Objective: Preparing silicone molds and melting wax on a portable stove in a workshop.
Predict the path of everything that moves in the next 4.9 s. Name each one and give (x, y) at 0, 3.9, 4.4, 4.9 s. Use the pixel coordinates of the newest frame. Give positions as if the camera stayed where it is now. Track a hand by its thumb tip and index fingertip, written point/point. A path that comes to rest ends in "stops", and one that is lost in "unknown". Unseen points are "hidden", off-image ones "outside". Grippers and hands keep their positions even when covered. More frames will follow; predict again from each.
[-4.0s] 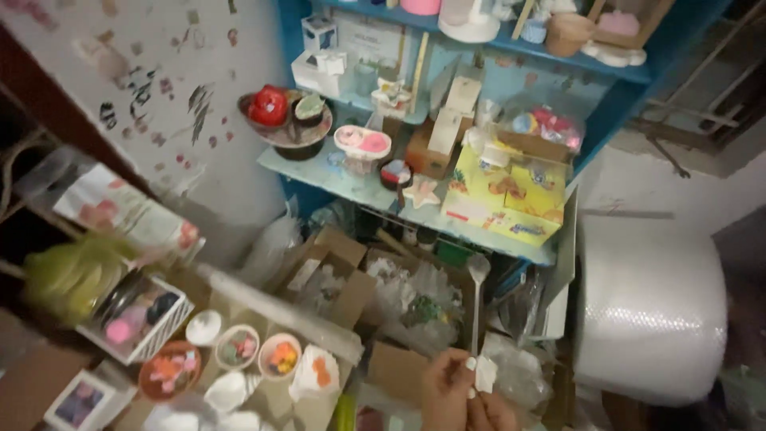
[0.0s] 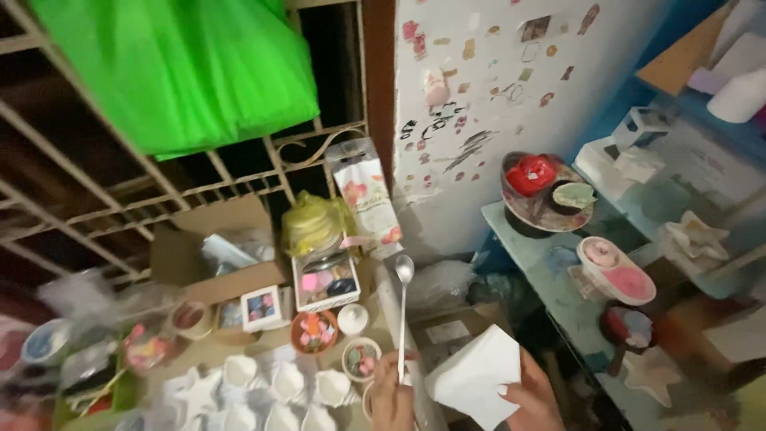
white paper tissue: (476, 376) hidden hidden outside

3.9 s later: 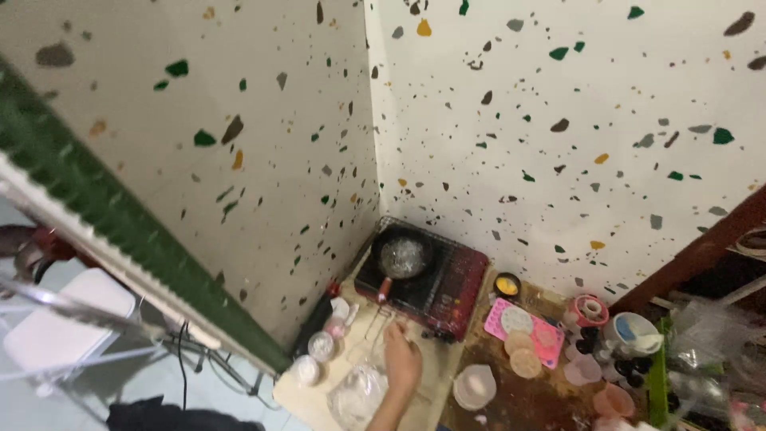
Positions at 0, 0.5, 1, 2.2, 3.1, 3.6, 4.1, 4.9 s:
long metal spoon: hidden hidden hidden (512, 333) (544, 397) (535, 399) (538, 387) (511, 386)
white paper tissue: hidden hidden outside outside (561, 366) (545, 374) (553, 358) (506, 413)
left hand: (411, 338)/(405, 328) (387, 291)/(379, 289) (387, 295)/(371, 286) (517, 350)/(527, 364) (537, 402)/(538, 413) (527, 400)/(529, 414) (523, 402)/(519, 419) (462, 411)/(455, 414)

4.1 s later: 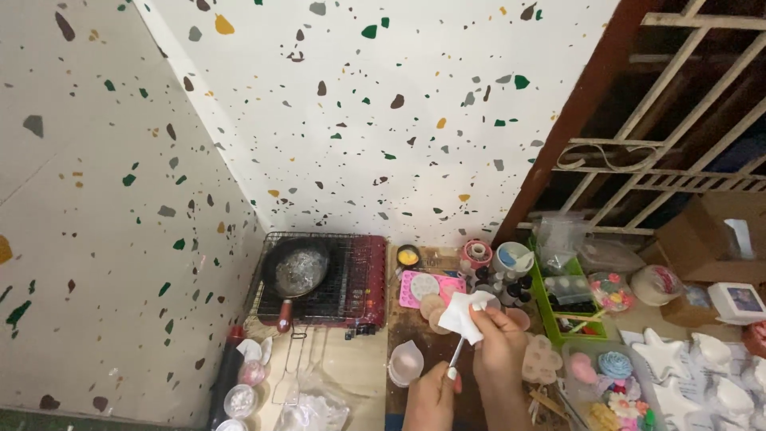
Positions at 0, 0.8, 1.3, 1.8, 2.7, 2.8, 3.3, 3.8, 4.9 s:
long metal spoon: (458, 348) (436, 360) (422, 367) (434, 354) (422, 352) (416, 354) (414, 347) (438, 354) (444, 384)
white paper tissue: (462, 316) (443, 382) (449, 343) (452, 301) (460, 317) (450, 330) (450, 314) (449, 309) (436, 376)
left hand: (451, 369)/(453, 385) (406, 404)/(401, 409) (395, 399)/(396, 403) (426, 378)/(433, 399) (401, 388)/(402, 393) (383, 388)/(384, 386) (396, 375)/(399, 378) (431, 378)/(441, 397) (396, 354)/(419, 352)
right hand: (477, 310)/(474, 307) (454, 388)/(447, 376) (457, 340)/(449, 332) (457, 301)/(458, 294) (464, 309)/(469, 304) (459, 323)/(461, 309) (455, 319)/(447, 308) (453, 309)/(449, 304) (441, 372)/(442, 363)

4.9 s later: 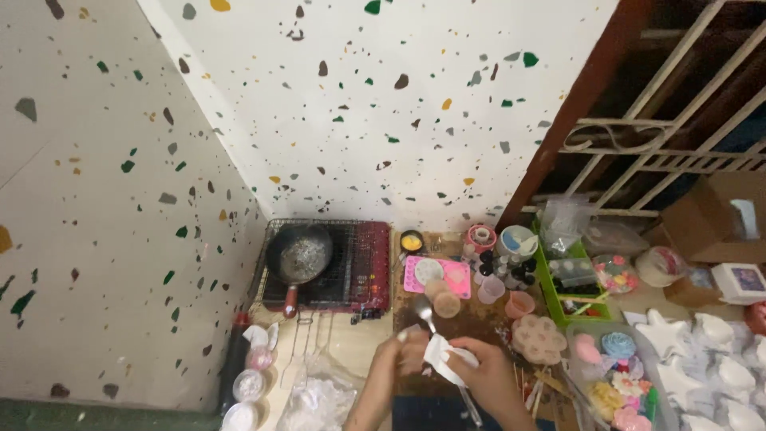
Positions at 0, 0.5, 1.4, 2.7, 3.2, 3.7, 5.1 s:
long metal spoon: (452, 365) (403, 346) (345, 372) (404, 394) hidden hidden hidden
white paper tissue: (444, 358) (428, 383) (381, 405) (394, 378) (388, 366) stops
small black pan with wooden handle: (300, 255) (300, 255) (300, 255) (300, 255) (300, 255) (300, 255) (288, 213)
black stove knob: (371, 315) (371, 315) (371, 315) (371, 315) (375, 309) (363, 300) (374, 304)
left hand: (405, 337)/(427, 335) (386, 314)/(397, 317) (356, 390)/(361, 379) outside/(394, 415) unknown
right hand: (450, 354)/(450, 345) (430, 380)/(425, 384) (394, 396)/(399, 388) (408, 424)/(412, 421) (386, 319)/(392, 319) (380, 316)/(399, 313) (397, 309)/(389, 313)

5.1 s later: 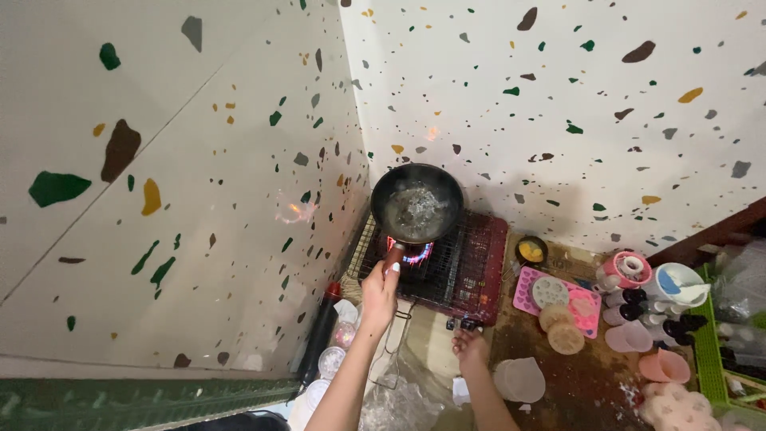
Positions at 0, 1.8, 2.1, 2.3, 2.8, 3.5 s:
small black pan with wooden handle: (416, 205) (416, 241) stops
left hand: (393, 266)/(394, 263) (394, 289)/(393, 288) (394, 289)/(389, 287) (395, 290)/(382, 288) (415, 369)/(414, 355) (384, 392)/(384, 385)

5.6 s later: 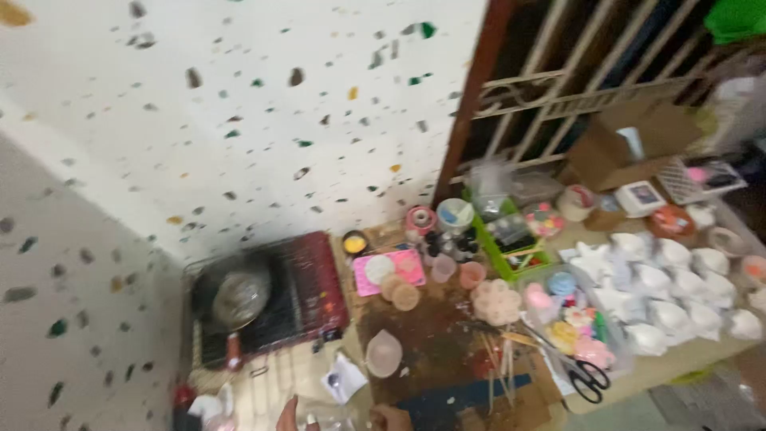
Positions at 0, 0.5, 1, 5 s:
clear plastic bag of wax chunks: (326, 419) hidden hidden (312, 374)
flat clear plastic packet: (536, 187) (536, 187) (536, 187) (499, 159)
left hand: (326, 405)/(317, 391) (445, 326)/(427, 322) (509, 283)/(541, 270) unknown
right hand: (372, 413)/(369, 409) (470, 326)/(448, 314) (633, 225)/(572, 221) (503, 153)/(498, 155)

